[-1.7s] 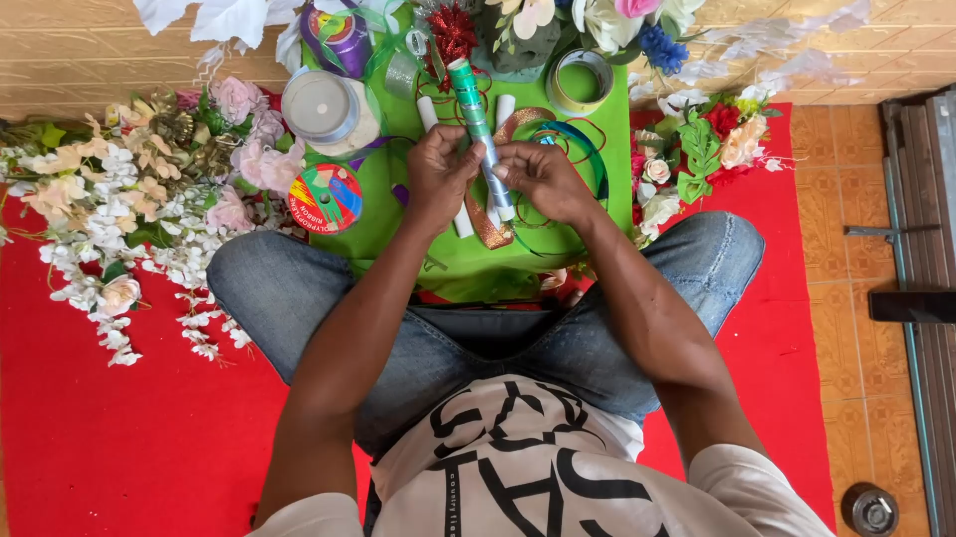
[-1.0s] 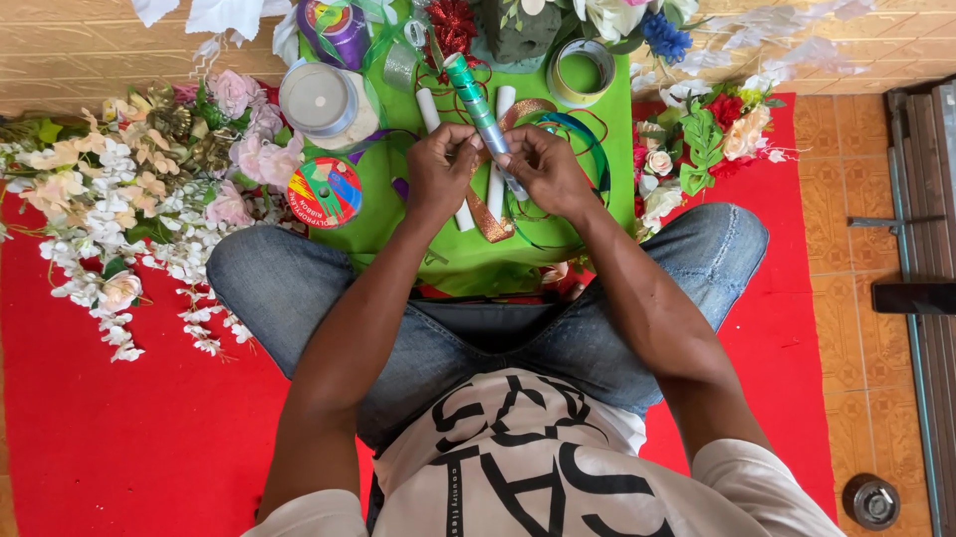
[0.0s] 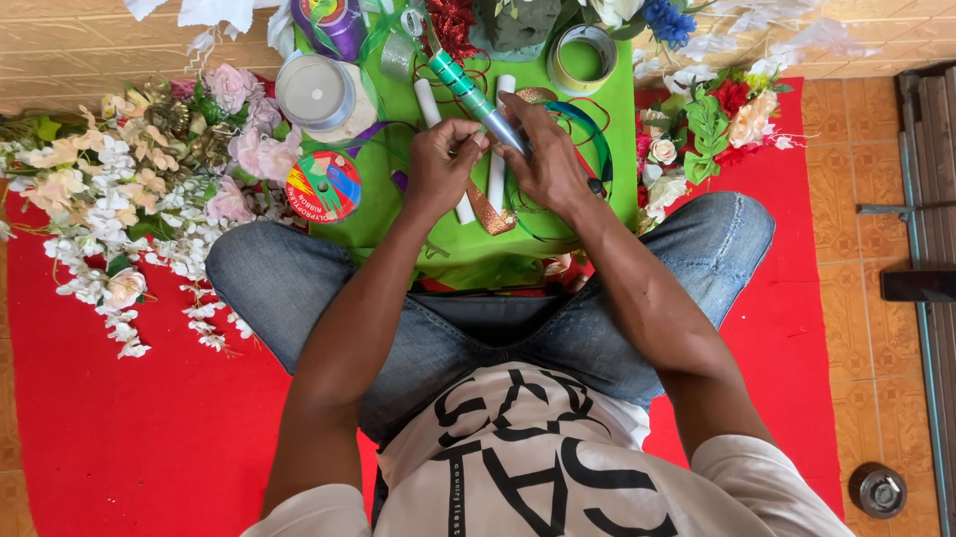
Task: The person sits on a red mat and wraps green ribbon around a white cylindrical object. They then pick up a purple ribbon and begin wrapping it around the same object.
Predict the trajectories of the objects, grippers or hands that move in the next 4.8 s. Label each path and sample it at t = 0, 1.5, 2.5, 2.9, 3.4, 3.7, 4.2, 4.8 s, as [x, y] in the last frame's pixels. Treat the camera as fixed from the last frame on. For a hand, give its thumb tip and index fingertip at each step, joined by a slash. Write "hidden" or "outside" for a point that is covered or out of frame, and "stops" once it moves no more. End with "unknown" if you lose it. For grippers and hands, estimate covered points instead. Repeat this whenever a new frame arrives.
green and silver wrapped tube: [481, 107] [462, 118] [396, 69] [368, 48] [294, 41] [424, 80] [459, 104] [457, 104]
sheer green ribbon: hidden hidden [473, 51] [475, 70] [465, 69] [473, 144] [474, 154] [478, 154]
left hand: [482, 138]/[485, 131] [470, 121]/[472, 132] unknown
right hand: [500, 145]/[504, 96] [500, 142]/[494, 110] [533, 91]/[528, 117] [589, 54]/[586, 91] [598, 56]/[595, 72] [541, 90]/[542, 65] [511, 120]/[499, 103] [505, 125]/[502, 99]

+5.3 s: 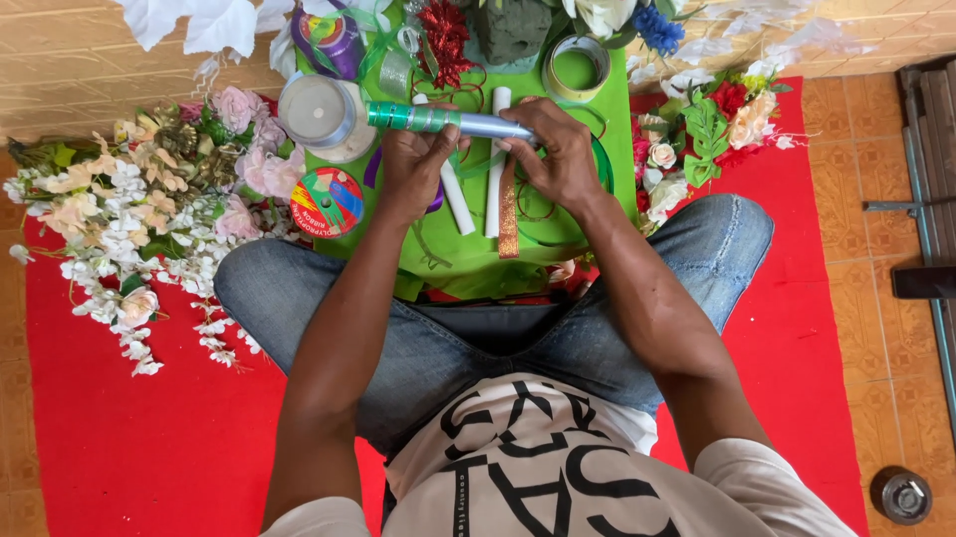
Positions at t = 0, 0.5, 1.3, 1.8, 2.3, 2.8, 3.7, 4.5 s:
left hand: [457, 126]/[457, 110] [461, 132]/[462, 114] [467, 145]/[464, 120] [471, 149]/[466, 123] [469, 144]/[461, 122] [472, 154]/[463, 128] [473, 149]/[467, 122] [469, 140]/[465, 123]
right hand: [502, 136]/[503, 112] [504, 136]/[498, 115] [503, 144]/[492, 115] [510, 156]/[476, 124] [508, 153]/[474, 129] [507, 152]/[475, 128] [501, 149]/[473, 123] [507, 142]/[472, 121]

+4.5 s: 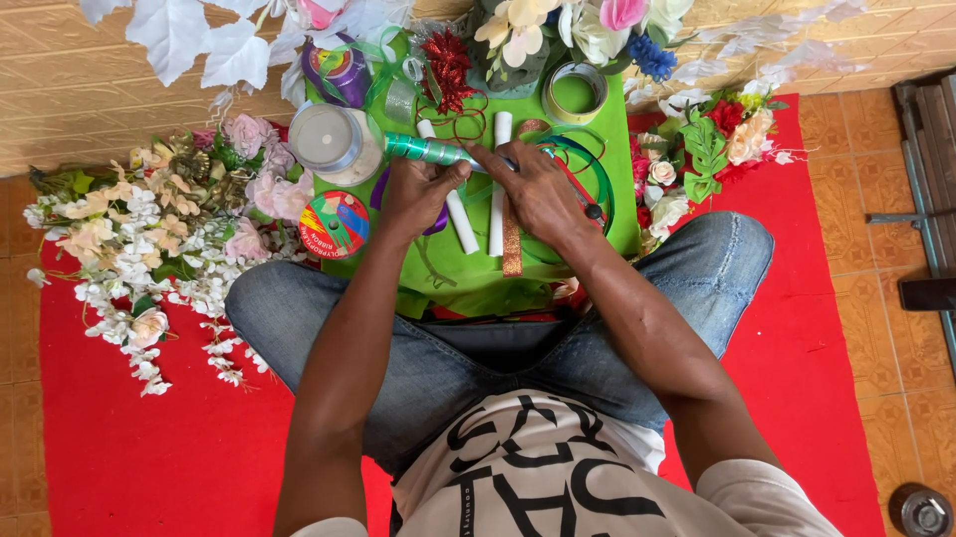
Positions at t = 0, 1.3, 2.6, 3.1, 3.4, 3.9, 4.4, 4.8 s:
green and silver wrapped tube: [459, 155] [452, 157] [450, 148] [427, 130] [424, 129] [438, 134] [439, 131] [448, 134]
sheer green ribbon: hidden hidden [477, 185] [476, 170] [473, 168] [450, 170] [458, 171] [463, 169]
left hand: [469, 167]/[464, 151] [468, 162]/[463, 155] [455, 161]/[447, 137] [416, 140]/[418, 120] [410, 139]/[412, 119] [428, 148]/[424, 125] [431, 145]/[425, 123] [440, 147]/[434, 126]
right hand: [504, 168]/[471, 149] [487, 178]/[480, 143] [544, 136]/[529, 120] [560, 129]/[524, 123] [542, 137]/[509, 135] [465, 200]/[462, 157] [472, 189]/[468, 205] [477, 187]/[472, 202]

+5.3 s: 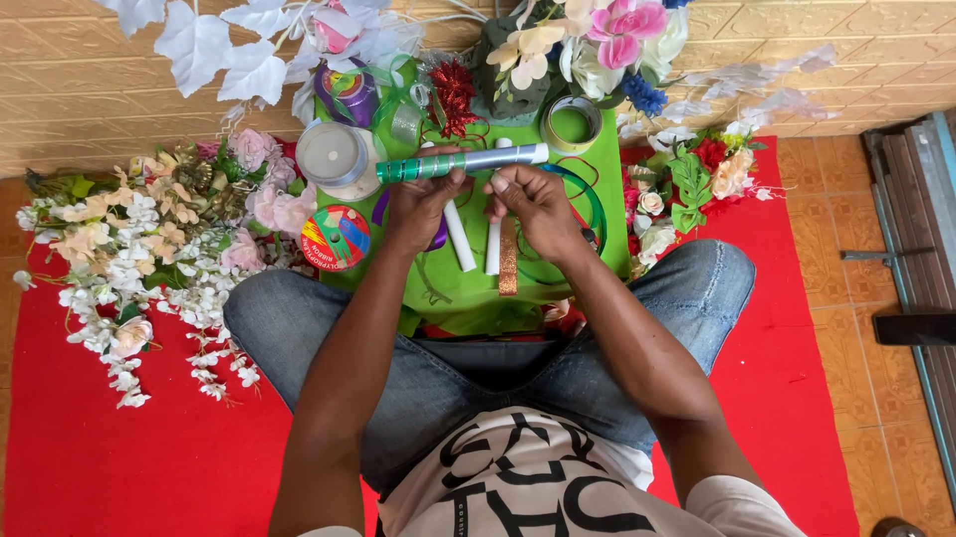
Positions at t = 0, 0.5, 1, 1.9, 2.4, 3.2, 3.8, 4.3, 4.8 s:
green and silver wrapped tube: [462, 161] [453, 179] [452, 185] [471, 170] [472, 170] [478, 170] [476, 160] [482, 165] [459, 156]
sheer green ribbon: [481, 179] [515, 136] [483, 186] [515, 170] [520, 168] hidden hidden [526, 168] [513, 166]
left hand: [463, 172]/[458, 149] [457, 179]/[459, 174] [463, 182]/[464, 179] [476, 182]/[472, 175] [483, 186]/[475, 180] [485, 192]/[481, 181] [482, 188]/[477, 168] [489, 193]/[483, 174] [464, 174]/[458, 149]
right hand: [497, 179]/[488, 194] [589, 104]/[585, 89] [501, 212]/[497, 176] [497, 219]/[493, 184] [489, 225]/[491, 188] [486, 233]/[491, 191] [486, 230]/[489, 189] [489, 232]/[492, 190] [502, 207]/[498, 173]

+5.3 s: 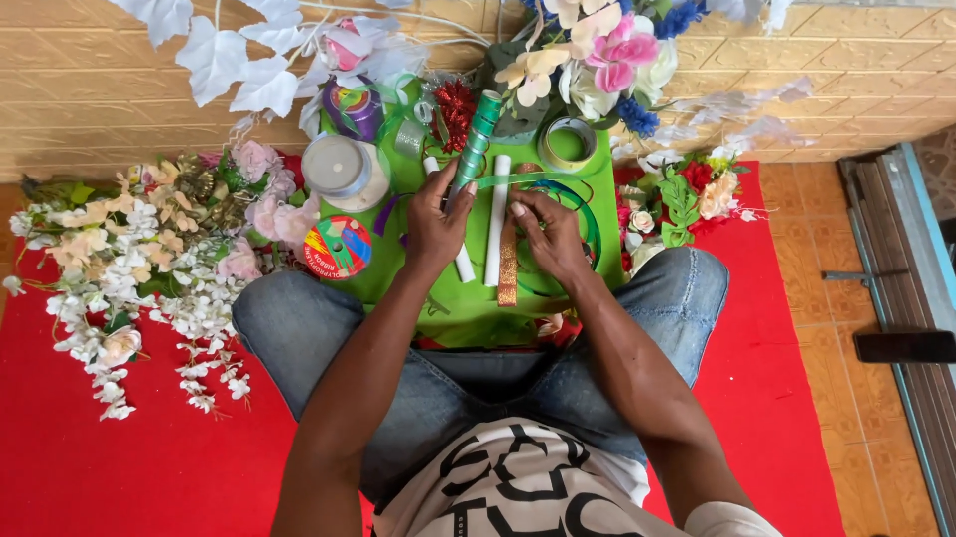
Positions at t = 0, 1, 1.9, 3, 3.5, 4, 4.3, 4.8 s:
green and silver wrapped tube: [469, 161] [459, 164] [450, 164] [453, 159] [501, 182] [490, 179] [494, 187] [488, 192]
sheer green ribbon: [511, 179] [501, 186] [494, 180] [495, 179] [511, 198] [499, 209] stops
left hand: [468, 185]/[459, 157] [463, 186]/[458, 173] [458, 179]/[457, 170] [458, 180]/[461, 162] [496, 210]/[497, 185] [484, 196]/[486, 178] [477, 198]/[487, 191] [485, 206]/[485, 202]
right hand: [516, 203]/[507, 191] [513, 209]/[507, 198] [516, 210]/[507, 201] [520, 206]/[511, 195] [507, 208]/[503, 189] [510, 209]/[507, 216] [510, 209]/[509, 220] [506, 216]/[506, 225]

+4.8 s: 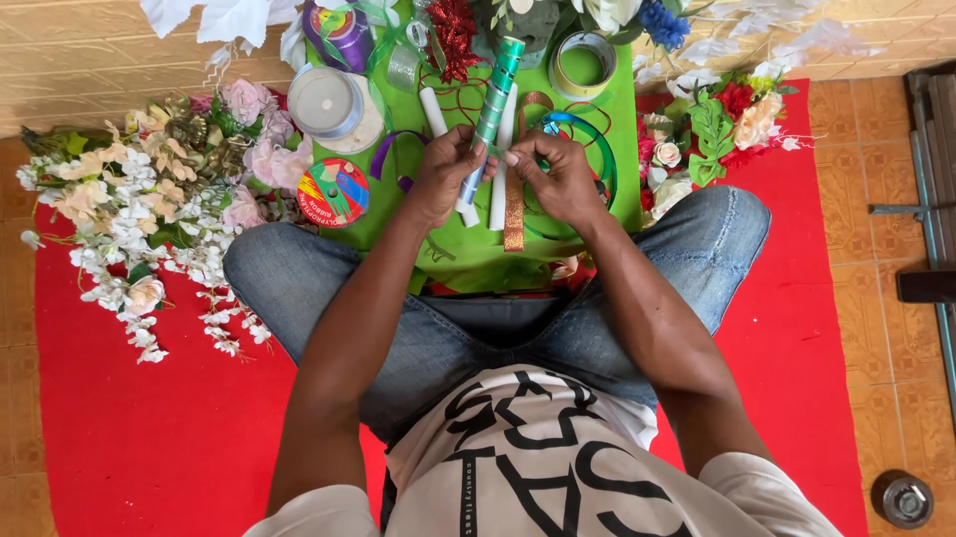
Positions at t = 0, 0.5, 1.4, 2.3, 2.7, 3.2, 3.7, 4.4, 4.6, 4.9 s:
green and silver wrapped tube: [488, 125] [488, 120] [485, 116] [520, 136] [521, 141] [528, 144] [520, 139] [483, 126] [477, 126] [477, 118]
sheer green ribbon: [500, 152] [499, 148] [496, 149] [524, 136] [526, 138] [529, 144] [521, 145] [497, 149] stops
left hand: [484, 142]/[486, 137] [473, 130]/[493, 138] [474, 131]/[481, 139] [509, 160]/[506, 156] [511, 163]/[506, 156] [515, 167]/[514, 166] [510, 157]/[513, 163] [480, 134]/[484, 138] stops
right hand: [505, 153]/[506, 162] [510, 148]/[511, 160] [506, 149]/[505, 158] [534, 126]/[538, 114] [545, 120]/[539, 114] [543, 120]/[537, 120] [529, 131]/[528, 127] [505, 150]/[506, 153] stops

